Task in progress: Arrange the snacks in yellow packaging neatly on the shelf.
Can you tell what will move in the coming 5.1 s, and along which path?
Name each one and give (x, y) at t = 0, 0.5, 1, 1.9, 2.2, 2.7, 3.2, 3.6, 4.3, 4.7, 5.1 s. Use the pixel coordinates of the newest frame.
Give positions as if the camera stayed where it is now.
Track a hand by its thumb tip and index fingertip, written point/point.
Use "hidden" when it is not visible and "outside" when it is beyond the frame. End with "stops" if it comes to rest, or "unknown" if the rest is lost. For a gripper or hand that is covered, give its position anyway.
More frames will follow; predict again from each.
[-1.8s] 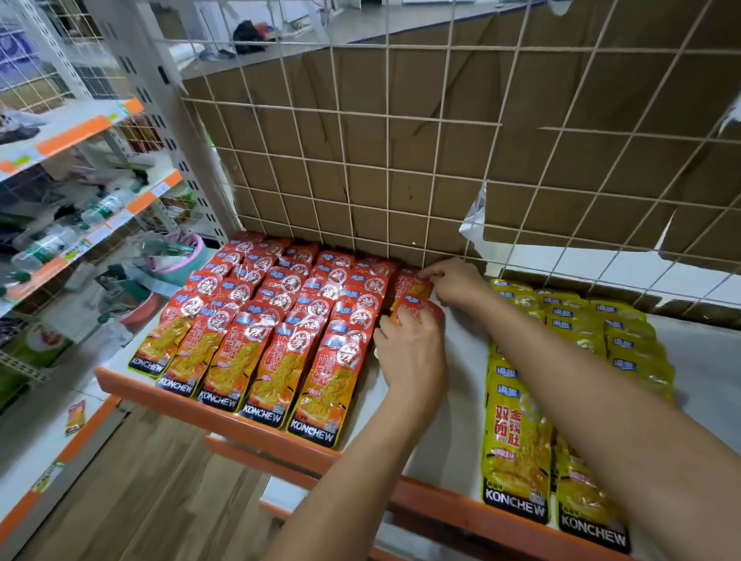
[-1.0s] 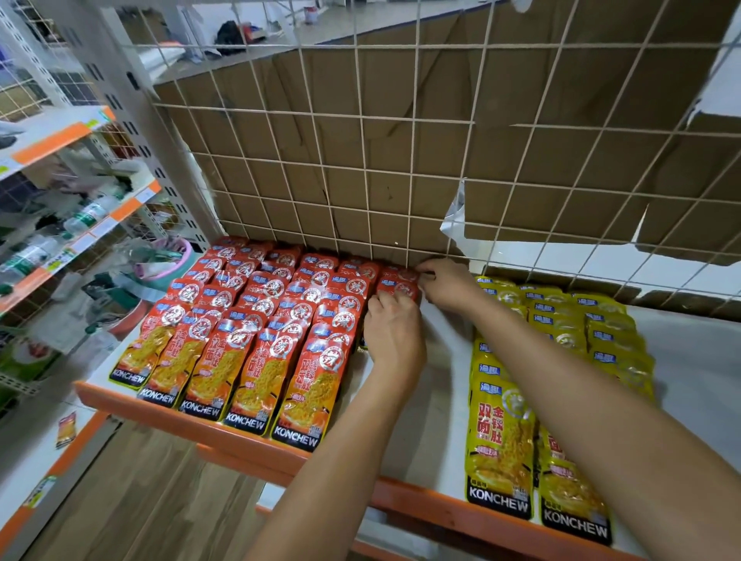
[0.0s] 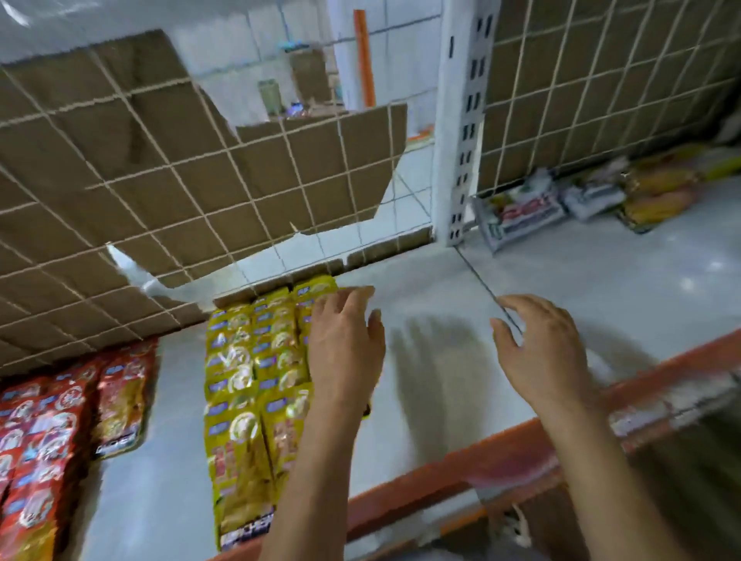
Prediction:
red Konchew snack packet: (658, 208) (658, 208) (663, 190) (640, 198) (546, 217) (279, 324) (118, 417) (129, 408) (119, 405) (117, 399) (117, 399)
red Konchew snack packet: (660, 180) (660, 180) (667, 169) (689, 215) (605, 237) (358, 308) (198, 367) (170, 386) (162, 387) (109, 432) (107, 442)
left hand: (372, 314)/(368, 291) (618, 239)/(610, 205) (659, 218)/(649, 203) (634, 217)/(615, 212) (574, 243)/(553, 219) (292, 342)/(263, 309) (137, 426)/(68, 436) (152, 447)/(134, 436) (123, 439)/(108, 409) (132, 472)/(112, 450) (103, 490)/(106, 465)
right hand: (495, 323)/(500, 300) (691, 237)/(705, 215) (676, 183)/(666, 172) (672, 206)/(706, 188) (596, 230)/(612, 206) (344, 307)/(349, 284) (174, 367)/(174, 307) (152, 380)/(151, 323) (152, 368)/(146, 327) (114, 434)/(104, 401) (104, 442)/(108, 402)

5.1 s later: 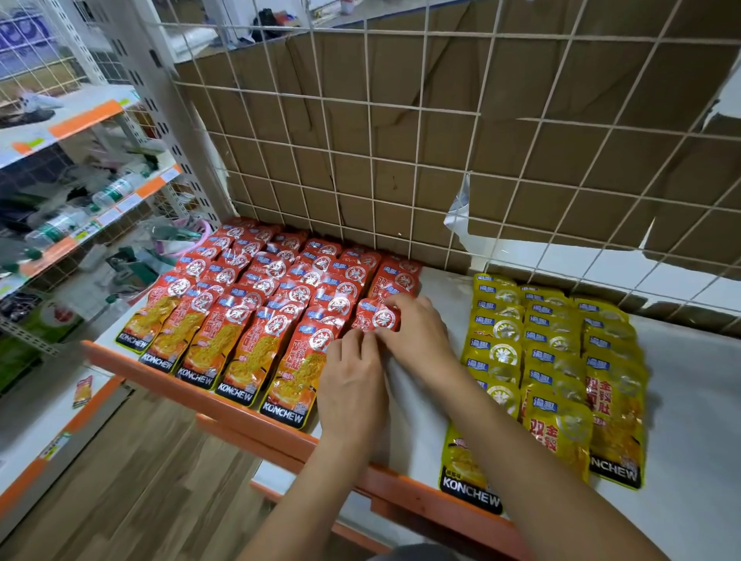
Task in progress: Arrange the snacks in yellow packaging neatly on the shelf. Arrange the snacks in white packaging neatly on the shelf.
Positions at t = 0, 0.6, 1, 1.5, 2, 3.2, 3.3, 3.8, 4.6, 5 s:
red Konchew snack packet: (372, 325) (371, 329) (361, 340) stops
left hand: (367, 362)/(369, 343) (362, 382)/(366, 352) (421, 353)/(436, 319) outside outside outside outside outside outside outside
right hand: (375, 325)/(386, 295) (405, 312)/(398, 290) (502, 330)/(499, 306) outside outside outside outside outside outside outside

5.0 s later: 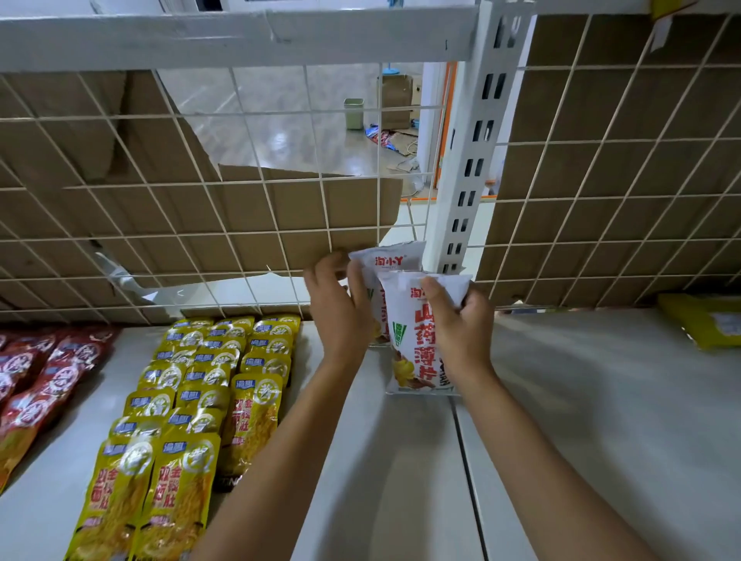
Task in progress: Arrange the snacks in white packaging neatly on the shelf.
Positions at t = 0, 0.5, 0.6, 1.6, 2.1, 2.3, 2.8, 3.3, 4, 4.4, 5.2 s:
white yam chip bag: (382, 278) (388, 254) stops
white yam chip bag: (423, 332) (391, 318) (391, 319) (391, 283) stops
white yam chip bag: outside outside outside outside outside outside outside (597, 350) (400, 362) (401, 363) (394, 322)
white yam chip bag: outside outside outside outside outside outside outside (727, 380) (527, 372) (502, 376) (429, 417)
left hand: (349, 263)/(346, 261) (405, 358)/(379, 312) (404, 357)/(378, 313) (620, 393)/(634, 372) outside outside outside (651, 331)/(621, 313) (389, 310)/(385, 325) (381, 327)/(351, 322) (407, 400)/(410, 412)
right hand: (424, 277)/(427, 292) (402, 266)/(410, 276) (400, 266)/(414, 272) (723, 431)/(736, 416) outside outside outside (692, 349)/(700, 331) (506, 332)/(532, 322) (477, 334)/(498, 330) (420, 333)/(427, 346)

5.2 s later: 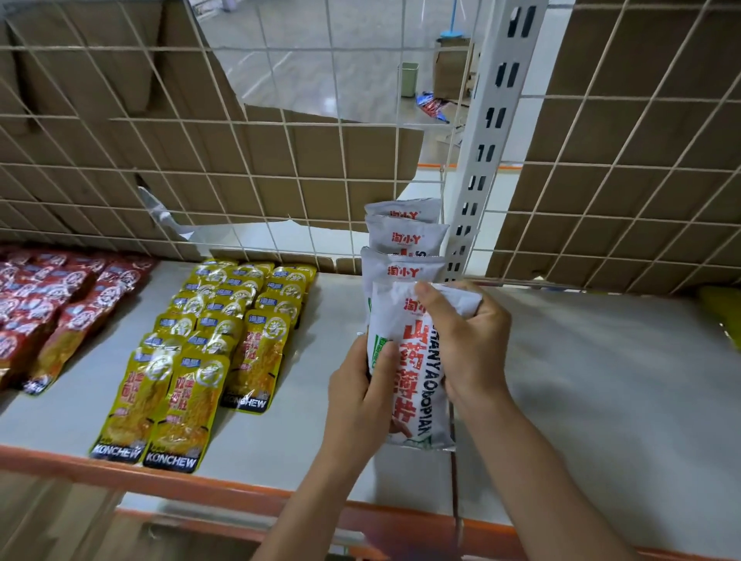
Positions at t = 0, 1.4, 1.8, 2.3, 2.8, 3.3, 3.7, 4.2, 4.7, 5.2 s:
white yam chip bag: (415, 363) (390, 366) stops
white yam chip bag: outside outside outside outside outside outside (618, 339) (557, 309) (549, 300) (479, 311)
white yam chip bag: outside outside outside outside outside outside (715, 297) (603, 295) (582, 299) (516, 251)
left hand: (395, 344)/(399, 359) (540, 329)/(546, 313) outside outside outside outside (659, 342)/(623, 330) (587, 312)/(578, 293) (598, 320)/(582, 288) (476, 253)/(469, 273)
right hand: (417, 284)/(421, 295) (691, 383)/(677, 364) outside outside outside outside outside (632, 326)/(617, 308) (573, 287)/(548, 273) (516, 243)/(523, 249)

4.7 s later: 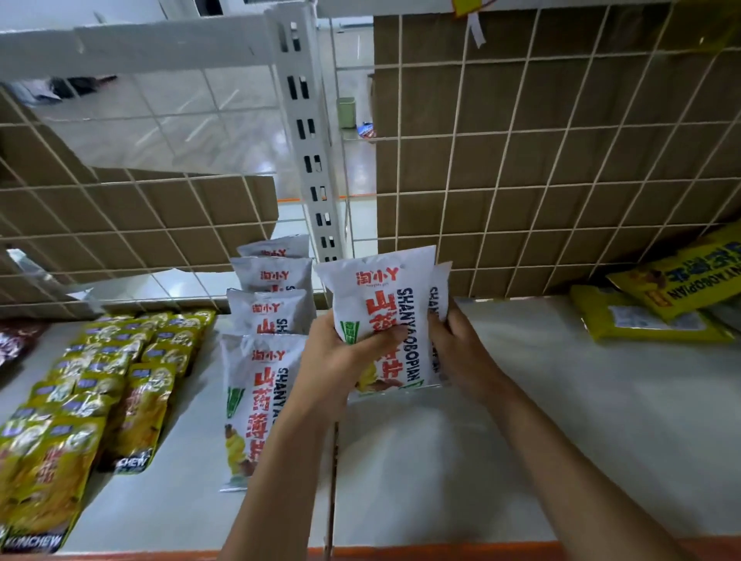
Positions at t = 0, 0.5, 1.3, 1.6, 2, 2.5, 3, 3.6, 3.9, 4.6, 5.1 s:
white yam chip bag: (382, 322) (329, 339) (384, 300) (378, 305) (360, 309) stops
white yam chip bag: (438, 312) (393, 273) (381, 247) stops
white yam chip bag: outside outside outside outside outside outside outside outside outside (558, 290) (493, 333)
white yam chip bag: outside outside outside outside outside outside outside outside outside (699, 307) (584, 306)
left hand: (409, 337)/(401, 308) (295, 289)/(309, 305) (368, 296)/(352, 276) (364, 320)/(337, 276) (443, 322)/(445, 286) (675, 350)/(695, 325) outside outside outside (556, 271)/(564, 239) (510, 266)/(507, 276)
right hand: (415, 305)/(406, 293) (384, 266)/(398, 270) (379, 293)/(394, 302) (372, 297)/(398, 301) (487, 315)/(489, 305) outside outside outside outside outside (689, 362)/(693, 338)

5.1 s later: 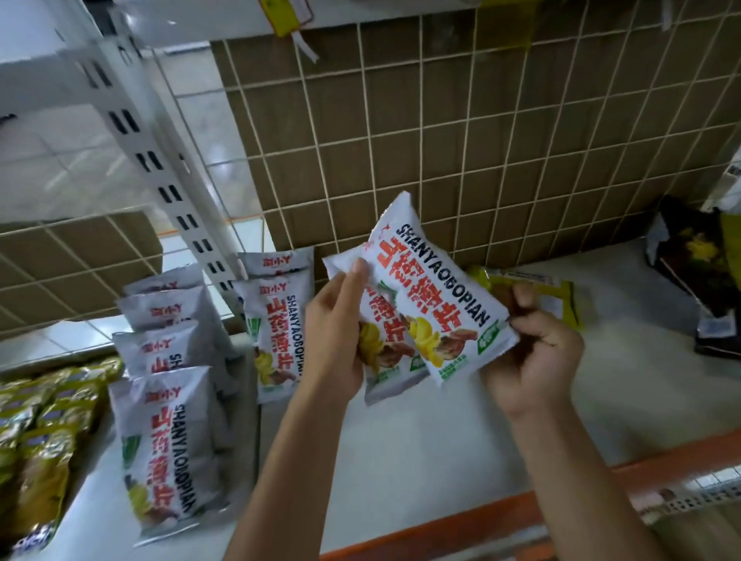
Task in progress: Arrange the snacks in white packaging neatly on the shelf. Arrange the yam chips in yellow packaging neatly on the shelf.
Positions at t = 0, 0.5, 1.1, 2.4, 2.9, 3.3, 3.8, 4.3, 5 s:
white yam chip bag: (376, 330) (279, 289) (328, 344) (277, 328) stops
white yam chip bag: (438, 291) (335, 322) (170, 327) (271, 412) (287, 410) (278, 421) stops
yellow yam chip bag: (486, 283) (486, 283) (486, 283) (486, 283) (486, 283) (486, 283) (461, 314) (430, 311) (416, 361)
yellow yam chip bag: (542, 301) (542, 301) (542, 301) (542, 301) (542, 301) (542, 301) (514, 296) (480, 306) (481, 331)
left hand: (372, 265)/(383, 273) (281, 281)/(306, 296) (155, 305)/(138, 286) (296, 382)/(257, 374) (316, 392)/(258, 358) (379, 351)/(375, 315) (491, 342)/(454, 280) (433, 309)/(410, 299) (431, 385)/(420, 342)
right hand: (515, 328)/(523, 305) (343, 398)/(348, 350) (324, 333)/(327, 324) (301, 349)/(304, 339) (318, 358)/(317, 353) (415, 341)/(410, 331) (535, 332)/(540, 279) (539, 292)/(528, 286) (510, 284)/(511, 298)

